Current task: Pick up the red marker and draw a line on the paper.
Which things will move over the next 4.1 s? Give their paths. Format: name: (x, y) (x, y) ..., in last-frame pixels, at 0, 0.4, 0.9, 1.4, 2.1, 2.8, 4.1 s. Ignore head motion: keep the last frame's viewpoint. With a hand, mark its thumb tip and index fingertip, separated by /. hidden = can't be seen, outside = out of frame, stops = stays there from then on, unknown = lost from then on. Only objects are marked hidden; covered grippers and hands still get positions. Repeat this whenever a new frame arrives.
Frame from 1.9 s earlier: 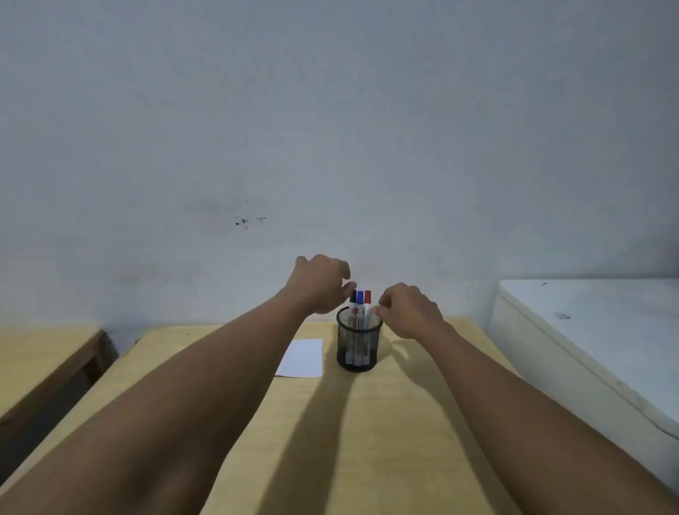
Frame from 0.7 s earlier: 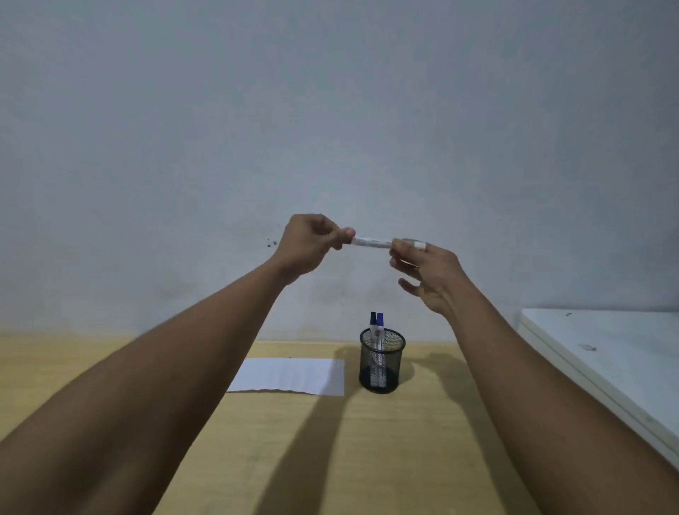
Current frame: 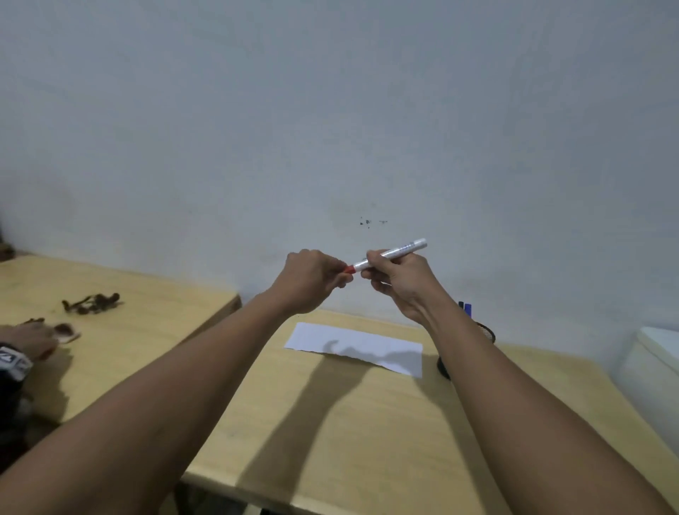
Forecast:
red marker: (389, 255) (355, 286) (322, 301) (326, 306) (324, 307) (343, 289) (519, 264)
red marker cap: (348, 270) (307, 309) (303, 340) (302, 340) (301, 342) (300, 345) (479, 267)
left hand: (348, 274)/(349, 278) (308, 311)/(306, 320) (304, 338)/(308, 340) (303, 337)/(306, 339) (303, 339)/(306, 338) (302, 342)/(306, 342) (479, 265)/(474, 271)
right hand: (368, 257)/(366, 259) (339, 291)/(339, 291) (302, 307)/(304, 308) (308, 311)/(307, 318) (305, 311)/(306, 319) (321, 290)/(320, 295) (498, 248)/(491, 267)

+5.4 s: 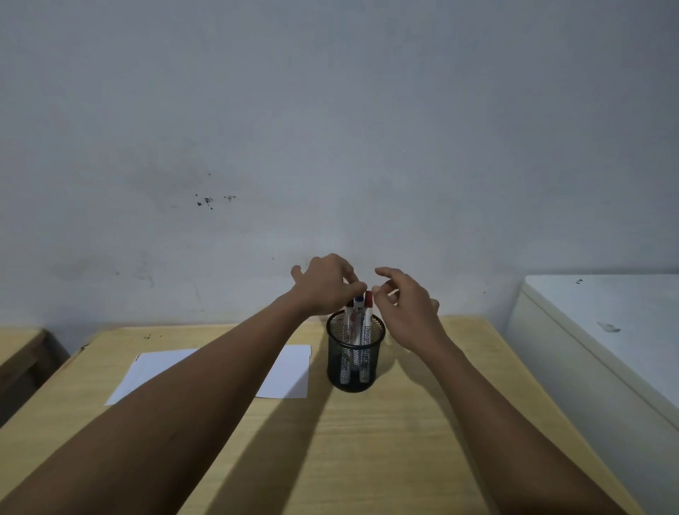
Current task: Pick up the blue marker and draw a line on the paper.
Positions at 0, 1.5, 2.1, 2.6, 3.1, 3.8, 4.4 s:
blue marker: (358, 333) (246, 243) (176, 322) (187, 328) (191, 334) (189, 336) (221, 262)
blue marker cap: (359, 299) (140, 298) (130, 391) (146, 401) (145, 400) (147, 398) (140, 356)
left hand: (365, 278)/(354, 286) (137, 294)/(145, 296) (129, 385)/(136, 386) (141, 398)/(143, 402) (141, 397)/(145, 388) (143, 398)/(145, 389) (145, 357)/(147, 356)
right hand: (375, 284)/(374, 269) (210, 258)/(213, 250) (140, 332)/(143, 337) (153, 349)/(162, 354) (159, 348)/(167, 360) (155, 355)/(163, 362) (193, 267)/(189, 279)

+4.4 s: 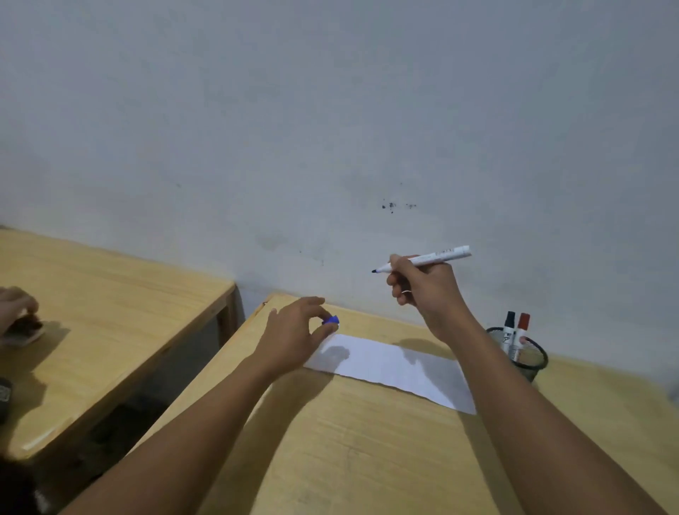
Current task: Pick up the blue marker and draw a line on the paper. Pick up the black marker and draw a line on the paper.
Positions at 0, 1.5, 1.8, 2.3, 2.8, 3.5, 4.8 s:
blue marker: (423, 260) (605, 250) (564, 287) (534, 328) (524, 350) (515, 356) (515, 356)
black marker: (506, 341) (506, 341) (506, 341) (506, 341) (501, 354) (542, 241) (497, 242)
blue marker cap: (332, 321) (540, 239) (561, 244) (544, 294) (532, 318) (522, 321) (522, 321)
black marker cap: (510, 319) (510, 319) (510, 319) (510, 319) (510, 317) (500, 212) (418, 259)
left hand: (337, 322)/(333, 322) (551, 244)/(533, 246) (579, 250)/(551, 256) (513, 317)/(502, 299) (511, 320)/(509, 313) (512, 212)/(500, 208) (424, 266)/(413, 282)
right hand: (393, 260)/(387, 269) (594, 266)/outside (547, 279)/(550, 275) (524, 320)/(542, 282) (522, 328)/(535, 306) (562, 259)/(556, 265) (437, 250)/(435, 253)

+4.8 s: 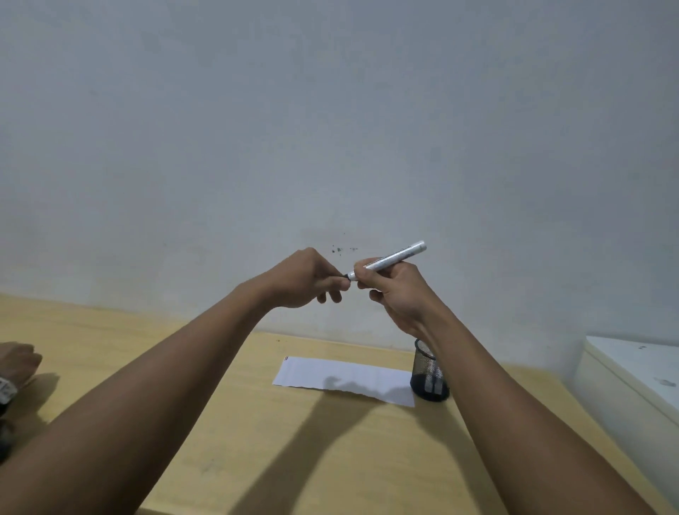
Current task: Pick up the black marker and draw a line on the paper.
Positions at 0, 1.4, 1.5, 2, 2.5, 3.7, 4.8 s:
black marker: (387, 261) (312, 338) (312, 338) (312, 339) (324, 324) (494, 250) (444, 306)
black marker cap: (344, 277) (279, 369) (279, 369) (279, 371) (278, 371) (431, 261) (440, 280)
left hand: (347, 281)/(343, 294) (283, 369)/(285, 372) (283, 369)/(286, 371) (283, 371)/(285, 369) (283, 370)/(286, 370) (438, 264)/(434, 263) (439, 282)/(435, 282)
right hand: (355, 270)/(354, 272) (295, 344)/(300, 356) (295, 345)/(299, 356) (293, 349)/(296, 355) (306, 328)/(306, 337) (449, 240)/(442, 265) (437, 302)/(438, 289)

